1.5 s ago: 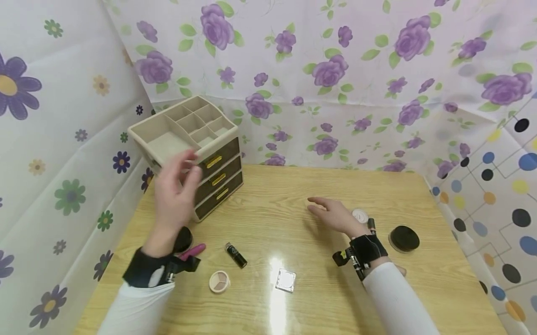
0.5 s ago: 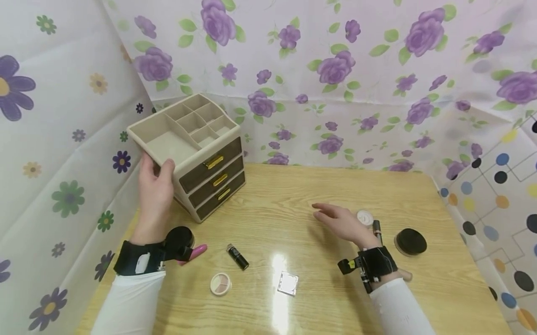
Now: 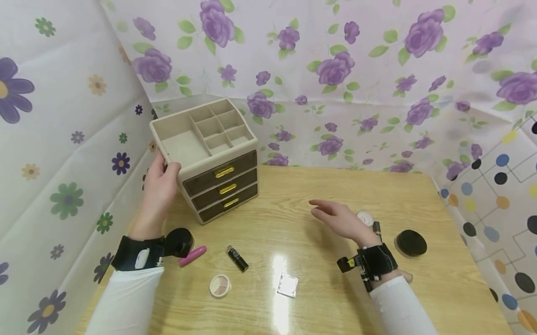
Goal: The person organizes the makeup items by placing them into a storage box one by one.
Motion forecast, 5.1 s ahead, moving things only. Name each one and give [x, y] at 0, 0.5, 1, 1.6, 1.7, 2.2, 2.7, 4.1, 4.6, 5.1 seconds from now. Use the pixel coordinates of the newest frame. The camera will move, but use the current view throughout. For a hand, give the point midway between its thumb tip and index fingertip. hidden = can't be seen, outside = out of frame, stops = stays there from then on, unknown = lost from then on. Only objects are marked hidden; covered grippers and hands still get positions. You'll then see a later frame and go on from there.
beige makeup storage box: [210, 160] [228, 160] [279, 166] [303, 164] [303, 164] [304, 162] [304, 160] stops
translucent drawer with gold handle: [221, 173] [236, 174] [280, 183] [303, 181] [302, 181] [303, 178] stops
left hand: [172, 151] [191, 149] [241, 148] [265, 141] [265, 141] [264, 138] stops
right hand: [306, 204] [297, 183] [313, 164] [337, 169] [336, 171] [335, 170] [335, 167] [304, 187] [299, 174] [298, 176]

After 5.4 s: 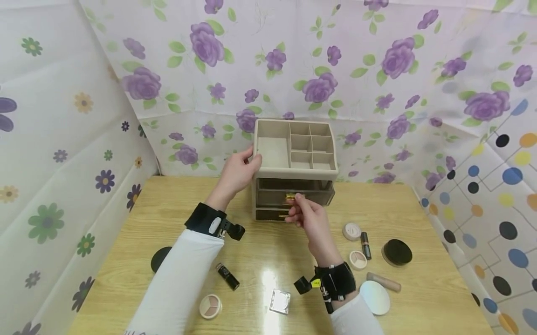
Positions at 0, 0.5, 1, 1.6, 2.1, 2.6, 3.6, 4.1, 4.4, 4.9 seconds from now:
translucent drawer with gold handle: [294, 193] [295, 200] [294, 203] stops
right hand: [288, 198] [289, 212] [289, 221] [290, 225] [289, 228] [289, 228] [291, 229] [291, 232] [300, 236] [336, 236]

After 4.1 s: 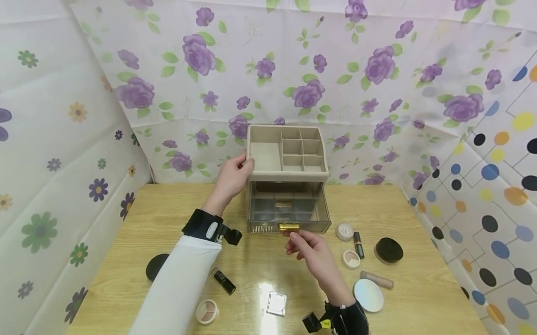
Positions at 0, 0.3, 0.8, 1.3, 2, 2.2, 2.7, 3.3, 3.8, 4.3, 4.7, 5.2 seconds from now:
beige cosmetic tube: [377, 279] [377, 279] [377, 279] [377, 279] [373, 277] [374, 277] [373, 274] [362, 229] [286, 200] [268, 203] [260, 205] [255, 209]
right hand: [284, 233] [294, 237] [328, 236] [364, 249] [369, 273] [369, 274] [368, 269] [359, 215] [278, 191] [259, 197] [252, 201] [250, 197]

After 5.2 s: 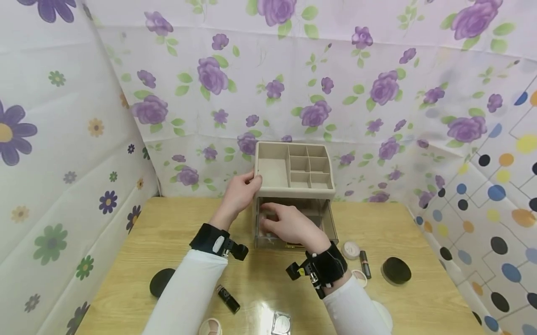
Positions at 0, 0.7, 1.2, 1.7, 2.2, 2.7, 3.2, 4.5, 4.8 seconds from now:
dark lipstick with pink band: [365, 264] [365, 264] [365, 264] [365, 264] [364, 259] [366, 259] [369, 257] [367, 244] [358, 231]
right hand: [257, 211] [284, 208] [338, 217] [360, 245] [356, 251] [357, 251] [359, 244] [359, 230] [350, 218]

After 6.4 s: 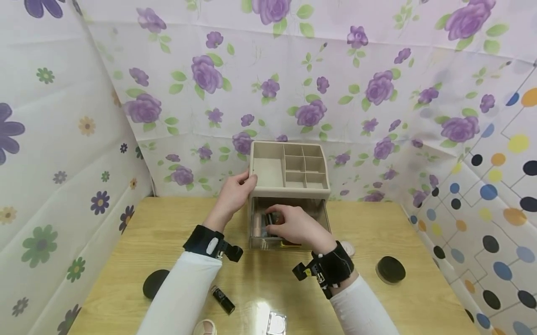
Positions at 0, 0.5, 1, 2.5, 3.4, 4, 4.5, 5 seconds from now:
left hand: [252, 171] [252, 171] [253, 171] [253, 171] [245, 176] [226, 240] [228, 287] [227, 294]
right hand: [263, 219] [260, 219] [260, 218] [321, 182] stops

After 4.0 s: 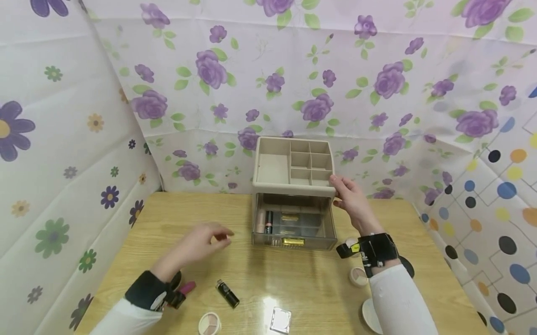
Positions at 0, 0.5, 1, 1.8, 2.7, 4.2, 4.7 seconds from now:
glossy black lipstick: [227, 293] [228, 294] [228, 294] [234, 291] [233, 270] [232, 215] [239, 211]
left hand: [231, 236] [232, 281] [232, 289] [235, 291] [236, 266] [239, 210] [247, 205]

